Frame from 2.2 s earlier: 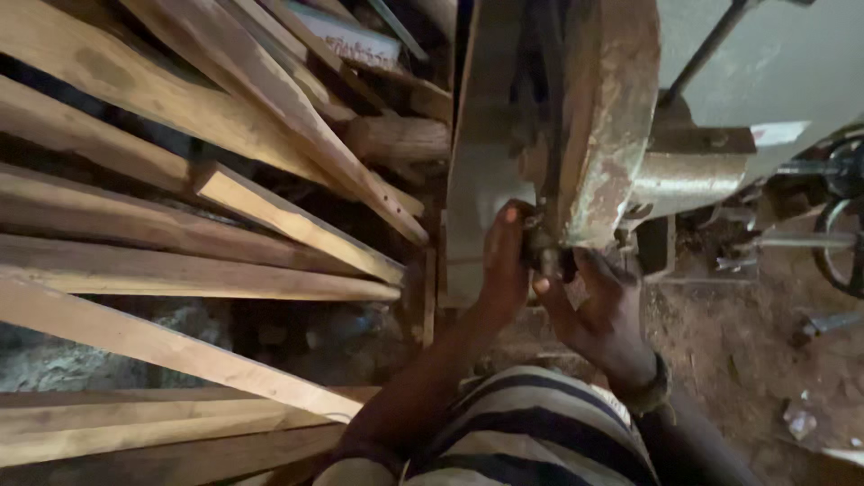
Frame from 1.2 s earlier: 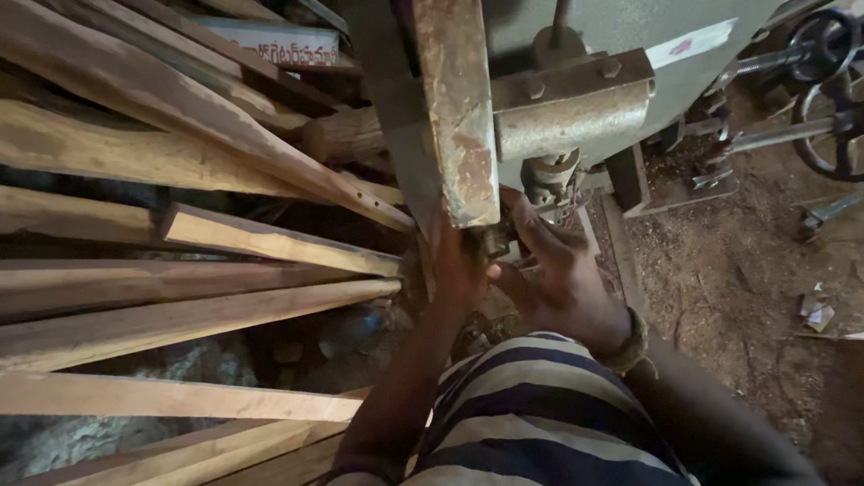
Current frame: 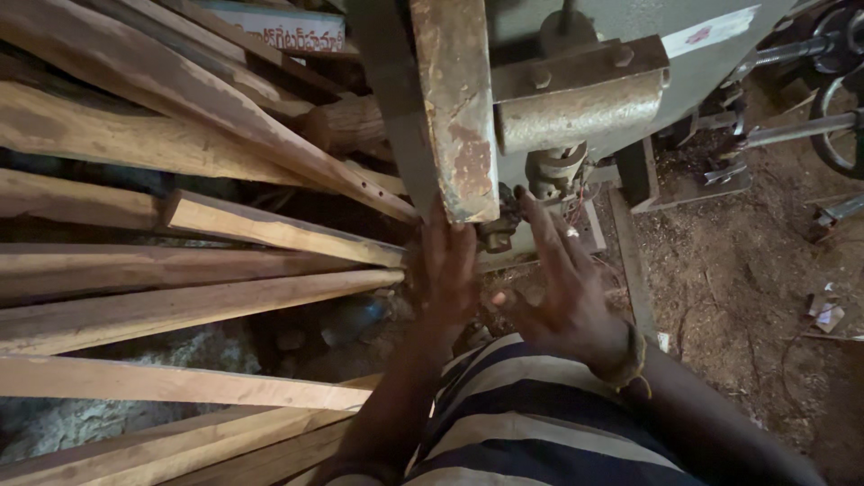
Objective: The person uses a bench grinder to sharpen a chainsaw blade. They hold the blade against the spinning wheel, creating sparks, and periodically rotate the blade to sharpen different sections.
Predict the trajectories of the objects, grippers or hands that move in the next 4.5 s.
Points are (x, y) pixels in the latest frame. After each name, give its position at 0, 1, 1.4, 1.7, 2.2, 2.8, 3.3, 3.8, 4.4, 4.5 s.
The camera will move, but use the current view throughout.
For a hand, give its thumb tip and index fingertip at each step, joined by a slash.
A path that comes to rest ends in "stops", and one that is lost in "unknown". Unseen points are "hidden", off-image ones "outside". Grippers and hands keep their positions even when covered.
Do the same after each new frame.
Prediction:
metal cutter bit with cylindrical shank: (498, 227) (501, 242) (502, 235) (504, 225) (498, 218) (488, 217) stops
left hand: (455, 225)/(445, 184) (465, 222)/(480, 189) (465, 219)/(476, 194) (473, 221)/(478, 196) (493, 233)/(480, 209) (479, 241)/(460, 210) (492, 237)/(472, 205) (491, 238)/(471, 206) (477, 229)/(465, 206) (466, 223)/(470, 215)
right hand: (496, 296)/(541, 207) (499, 247)/(527, 190) (504, 250)/(525, 186) (501, 250)/(519, 183) (490, 248)/(513, 174) (484, 261)/(525, 169) (484, 255)/(510, 177) (486, 253)/(513, 167) (491, 257)/(527, 168) (492, 260)/(532, 173)

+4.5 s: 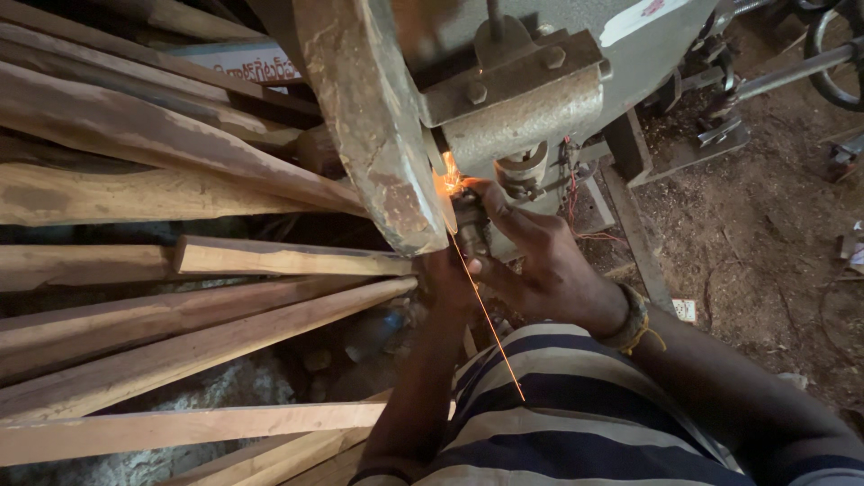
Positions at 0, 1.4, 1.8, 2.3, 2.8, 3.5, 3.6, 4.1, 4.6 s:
left hand: (456, 228)/(460, 219) (435, 226)/(449, 198) (470, 241)/(466, 216) (485, 267)/(457, 229) (441, 243)/(440, 230) (492, 262)/(467, 223) (489, 254)/(463, 227) (491, 249)/(465, 219) (467, 230)/(467, 202)
right hand: (470, 270)/(489, 184) (464, 262)/(466, 190) (474, 265)/(482, 186) (482, 273)/(496, 192) (490, 283)/(505, 192) (473, 264)/(482, 186) (475, 267)/(490, 186) (466, 276)/(487, 184) (452, 272)/(468, 180)

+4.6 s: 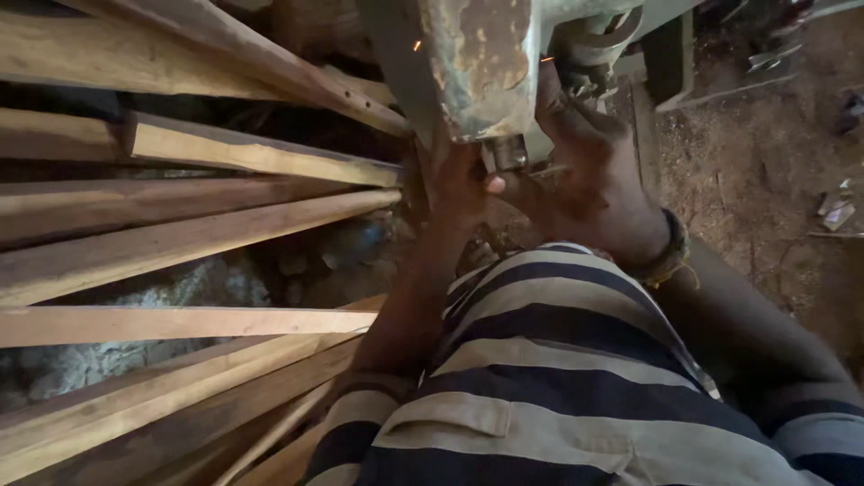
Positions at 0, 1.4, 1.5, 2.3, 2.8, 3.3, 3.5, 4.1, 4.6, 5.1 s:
metal cutter bit with cylindrical shank: (505, 149) (509, 125) (508, 127) (502, 119) (520, 131) (503, 128) (504, 128) (502, 134) (504, 129) (505, 124)
left hand: (489, 148)/(491, 117) (505, 143)/(483, 88) (509, 147)/(479, 90) (492, 154)/(487, 101) (510, 166)/(499, 125) (498, 160)/(468, 110) (495, 154)/(472, 111) (489, 159)/(475, 121) (488, 161)/(472, 123) (487, 153)/(475, 117)
right hand: (483, 183)/(523, 65) (504, 192)/(571, 58) (499, 188)/(558, 60) (506, 189)/(557, 62) (509, 187)/(580, 62) (502, 194)/(568, 62) (502, 186)/(559, 58) (502, 192)/(559, 55) (509, 186)/(549, 77) (502, 187)/(542, 65)

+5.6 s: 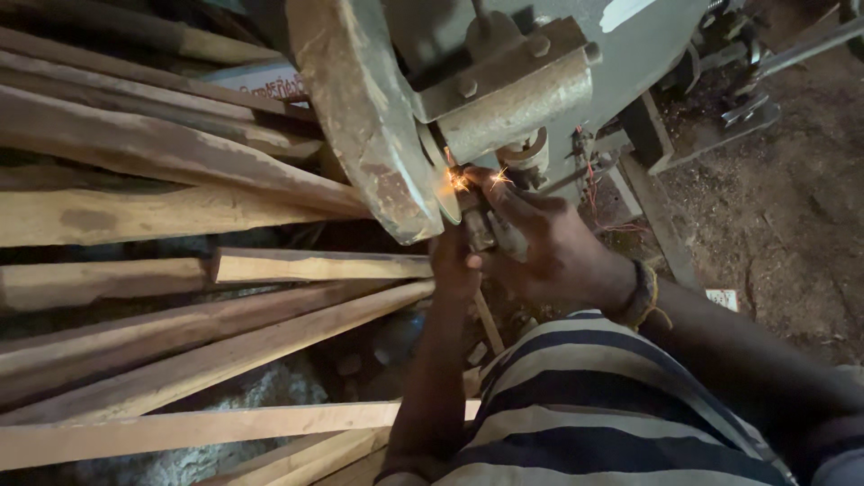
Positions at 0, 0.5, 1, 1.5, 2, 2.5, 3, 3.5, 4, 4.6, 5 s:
metal cutter bit with cylindrical shank: (473, 211) (486, 218) (485, 222) (483, 224) (481, 223) (484, 225) (480, 220) stops
left hand: (465, 227)/(468, 204) (469, 227)/(472, 215) (476, 248)/(458, 226) (468, 247)/(463, 226) (493, 245)/(471, 217) (488, 251)/(476, 234) (478, 244)/(481, 238) (478, 233)/(469, 216) (481, 234)/(476, 219) stops
right hand: (472, 261)/(476, 173) (479, 276)/(504, 182) (500, 244)/(507, 186) (482, 268)/(494, 182) (477, 258)/(487, 182) (479, 256)/(484, 183) (474, 264)/(471, 182) (480, 257)/(478, 171) (484, 252)/(477, 171) (477, 255)/(470, 176) (472, 258)/(472, 168)

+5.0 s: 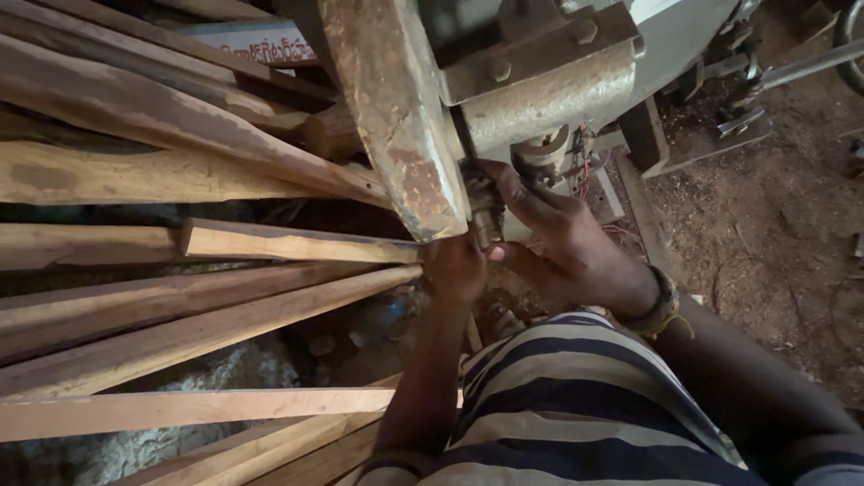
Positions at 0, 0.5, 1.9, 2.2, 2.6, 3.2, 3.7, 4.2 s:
metal cutter bit with cylindrical shank: (483, 204) (482, 205) (481, 202) (485, 201) (495, 218) (482, 195) (484, 205) (503, 211)
left hand: (479, 229)/(470, 206) (482, 230)/(465, 203) (455, 205)/(466, 190) (479, 215)/(481, 201) (461, 197)/(472, 165) (456, 195)/(482, 164) (456, 206)/(471, 158) (491, 239)/(489, 219)
right hand: (482, 251)/(497, 155) (485, 256)/(487, 170) (487, 257)/(488, 159) (492, 243)/(492, 155) (492, 243)/(470, 200) (493, 233)/(481, 201) (499, 242)/(486, 209) (510, 260)/(524, 171)

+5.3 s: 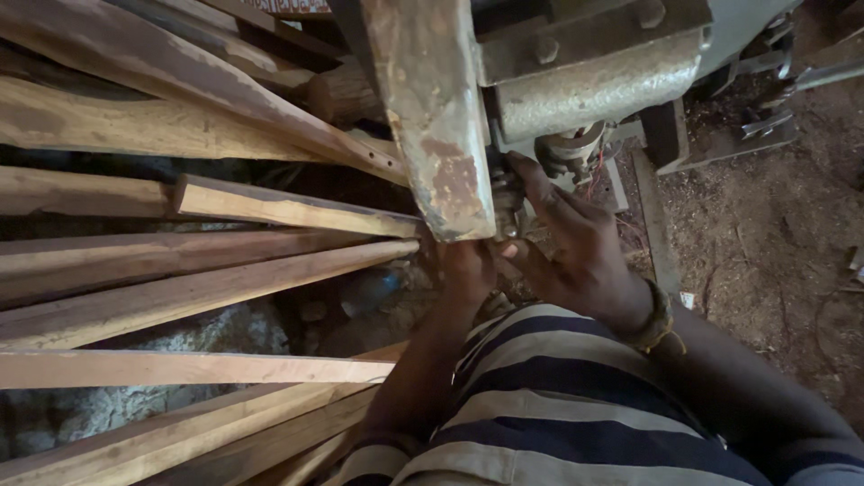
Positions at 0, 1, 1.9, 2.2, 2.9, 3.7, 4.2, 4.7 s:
left hand: (491, 220)/(480, 199) (497, 229)/(475, 191) (497, 218)/(474, 182) (492, 208)/(482, 177) (493, 214)/(475, 183) (493, 207)/(476, 175) (482, 202)/(477, 177) (498, 223)/(478, 191)
right hand: (500, 243)/(518, 154) (495, 249)/(509, 153) (497, 241)/(508, 149) (497, 251)/(520, 155) (497, 244)/(510, 158) (494, 240)/(498, 161) (495, 241)/(521, 144) (514, 258)/(541, 158)

